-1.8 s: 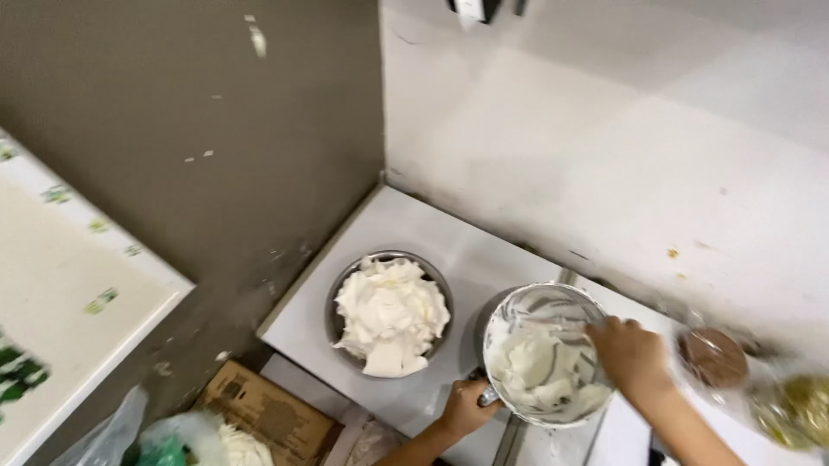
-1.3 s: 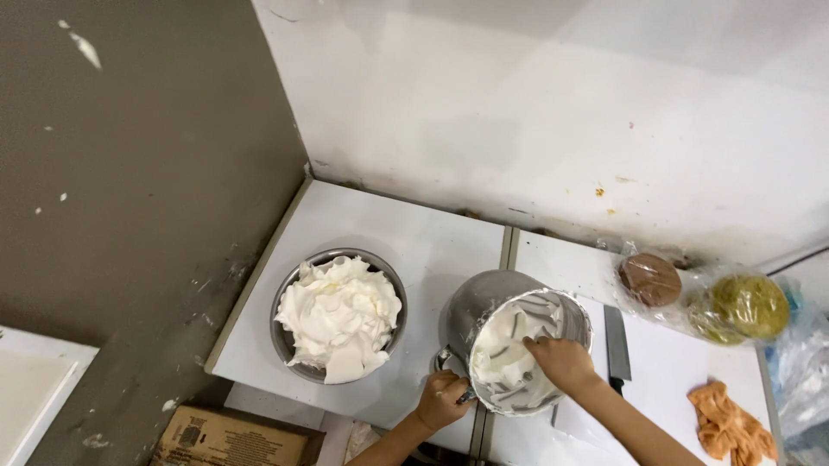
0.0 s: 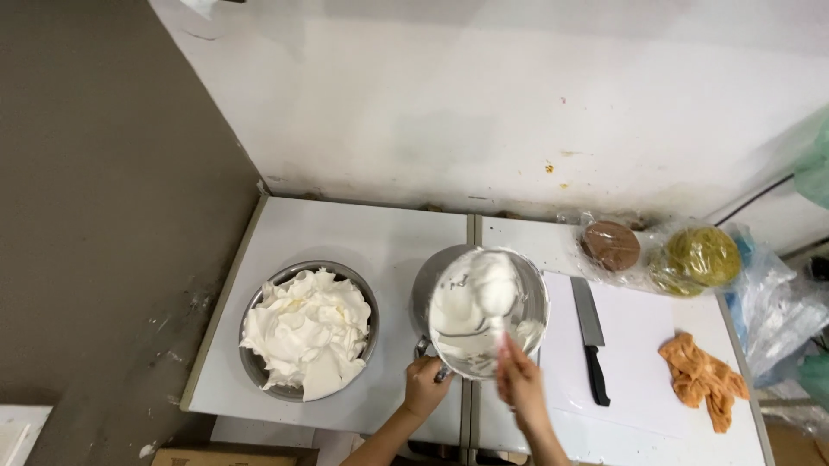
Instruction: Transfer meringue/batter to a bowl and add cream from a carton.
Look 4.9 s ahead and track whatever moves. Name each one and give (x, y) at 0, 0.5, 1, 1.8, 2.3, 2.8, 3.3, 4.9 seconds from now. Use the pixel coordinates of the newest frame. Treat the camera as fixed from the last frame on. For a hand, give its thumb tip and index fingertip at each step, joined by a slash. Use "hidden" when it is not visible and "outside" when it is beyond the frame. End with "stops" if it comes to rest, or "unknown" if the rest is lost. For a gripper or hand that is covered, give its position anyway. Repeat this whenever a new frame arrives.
steel mixer bowl with handle: (483, 312) (462, 261) (462, 279) (475, 322) (472, 307) (476, 311) (478, 309) (450, 243)
pink spatula: (496, 311) (445, 248) (452, 238) (456, 306) (469, 293) (486, 299) (487, 304) (602, 256)
left hand: (454, 366)/(446, 368) (448, 309)/(440, 302) (448, 334)/(436, 326) (440, 373)/(430, 367) (437, 358)/(429, 348) (442, 363)/(432, 359) (442, 360)/(438, 357) (292, 424)/(263, 398)
right hand: (504, 354)/(502, 333) (447, 306)/(447, 297) (503, 285)/(492, 253) (497, 316)/(482, 307) (506, 308)/(492, 302) (504, 308)/(501, 306) (500, 318)/(500, 310) (605, 273)/(598, 275)

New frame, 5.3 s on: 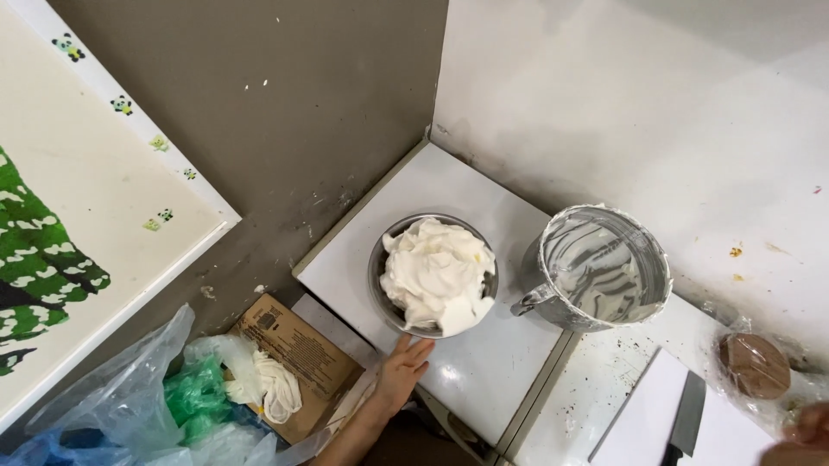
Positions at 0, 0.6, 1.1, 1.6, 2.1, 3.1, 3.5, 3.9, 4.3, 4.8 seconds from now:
steel mixer bowl with handle: (600, 268) (600, 268) (600, 268) (594, 282) (593, 306) (604, 363) (594, 298) (584, 288) (579, 361) (610, 419)
pink spatula: (644, 341) (509, 317) (625, 321) (652, 317) (706, 394) (591, 403) outside (506, 260) (646, 342) (581, 344)
left hand: (413, 356)/(406, 331) (379, 330)/(384, 329) (415, 297)/(398, 266) (557, 335)/(542, 305) (545, 350)/(531, 335) (539, 390)/(541, 389) (551, 346)/(537, 334) (529, 333)/(524, 324) (513, 382)/(511, 359) (529, 401)/(527, 381)

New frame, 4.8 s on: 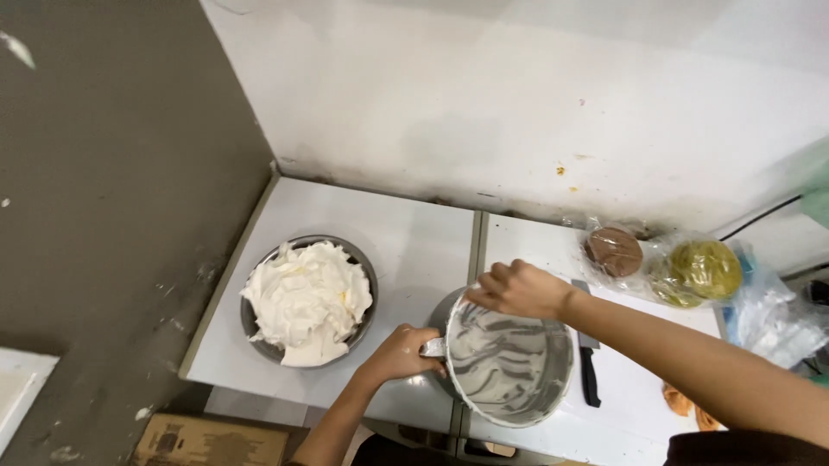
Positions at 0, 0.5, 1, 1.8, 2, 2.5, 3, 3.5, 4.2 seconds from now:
steel mixer bowl with handle: (506, 355) (488, 320) (481, 315) (482, 286) (484, 298) (486, 326) (484, 324) (482, 323) (470, 311)
pink spatula: (466, 300) (523, 316) (471, 377) (541, 373) (565, 341) (470, 315) (484, 310) (464, 350) (456, 305)
left hand: (443, 370)/(436, 353) (447, 352)/(447, 345) (434, 366)/(442, 362) (449, 338)/(439, 328) (451, 347)/(441, 340) (432, 364)/(424, 352) (434, 363)/(425, 352) (432, 362)/(425, 351) (421, 348)/(414, 335)
right hand: (496, 290)/(474, 286) (564, 334)/(563, 327) (486, 390)/(484, 403) (610, 447)/(581, 404) (619, 410)/(601, 370) (508, 321)/(484, 305) (516, 320)/(501, 308) (495, 345)/(487, 343) (486, 325)/(475, 311)

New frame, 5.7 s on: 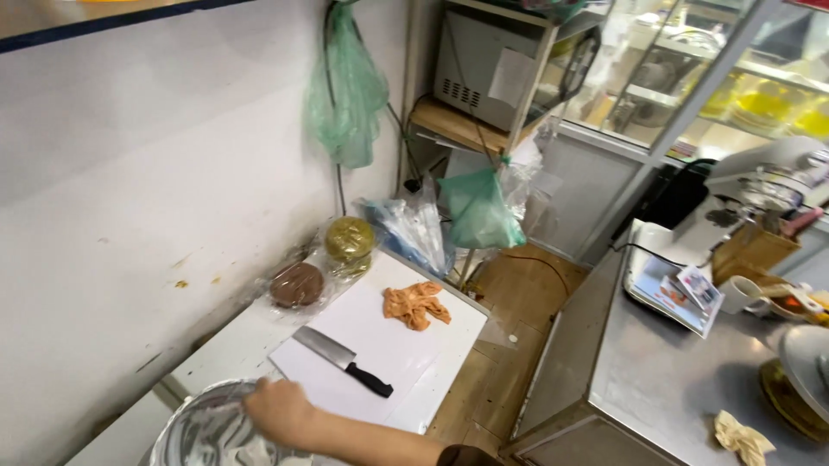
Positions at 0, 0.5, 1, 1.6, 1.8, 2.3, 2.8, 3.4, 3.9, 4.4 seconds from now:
steel mixer bowl with handle: hidden (223, 419) (244, 464) (241, 453) stops
pink spatula: hidden hidden (230, 464) outside (244, 459) (254, 447) (247, 445) (244, 449) (251, 441) (277, 431)
right hand: (265, 425)/(261, 415) (261, 434)/(264, 432) (235, 447)/(225, 451) (266, 459)/(267, 457) (259, 447)/(261, 443) (252, 436)/(263, 432) (254, 437)/(257, 431) (258, 438)/(259, 436) (268, 440)/(269, 435) (299, 420)/(297, 416)

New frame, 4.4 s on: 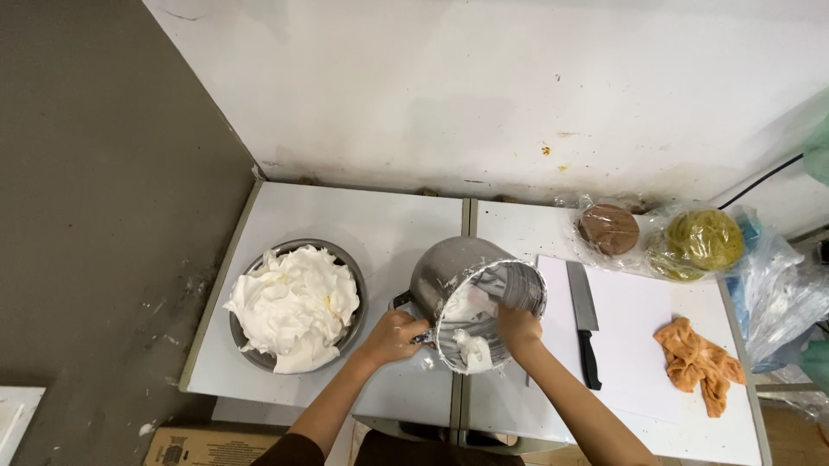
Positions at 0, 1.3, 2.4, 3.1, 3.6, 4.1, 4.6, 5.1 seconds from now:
steel mixer bowl with handle: (479, 304) (440, 241) (482, 293) (438, 241) (485, 299) (487, 301) (482, 291) (458, 257)
pink spatula: (487, 304) (318, 262) (487, 342) (368, 273) (498, 287) (487, 303) (500, 275) (531, 322)
left hand: (428, 338)/(424, 333) (422, 296)/(407, 295) (439, 335)/(440, 331) (420, 296)/(409, 291) (441, 341)/(436, 338) (435, 340)/(436, 340) (441, 336)/(431, 328) (432, 308)/(423, 302)
right hand: (506, 316)/(505, 311) (393, 321)/(383, 305) (524, 381)/(511, 385) (411, 332)/(416, 307) (533, 289)/(532, 296) (514, 305)/(516, 301) (532, 301)/(522, 304) (593, 389)/(567, 351)

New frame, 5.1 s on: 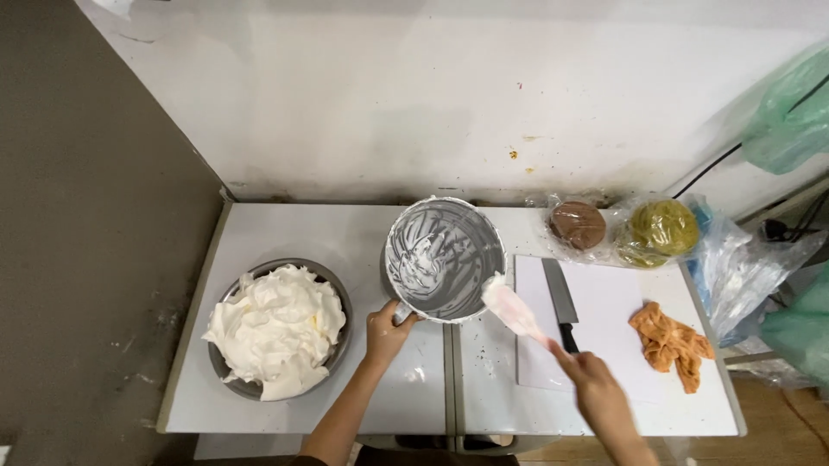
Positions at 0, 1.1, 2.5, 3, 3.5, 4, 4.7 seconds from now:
steel mixer bowl with handle: (444, 260) (453, 284) (471, 294) (457, 288) (448, 284) (449, 277) (439, 276)
pink spatula: (521, 317) (514, 317) (495, 286) (439, 278) (424, 273) (452, 267) (480, 241)
left hand: (423, 313)/(413, 308) (417, 336)/(419, 330) (433, 344)/(428, 340) (429, 340)/(424, 333) (414, 339)/(406, 330) (439, 341)/(431, 333) (449, 347)/(435, 329)
right hand: (585, 376)/(557, 342) (556, 330)/(548, 320) (520, 291)/(521, 291) (458, 288)/(452, 289) (450, 285)/(448, 286) (487, 290)/(485, 289) (531, 282)/(521, 266)

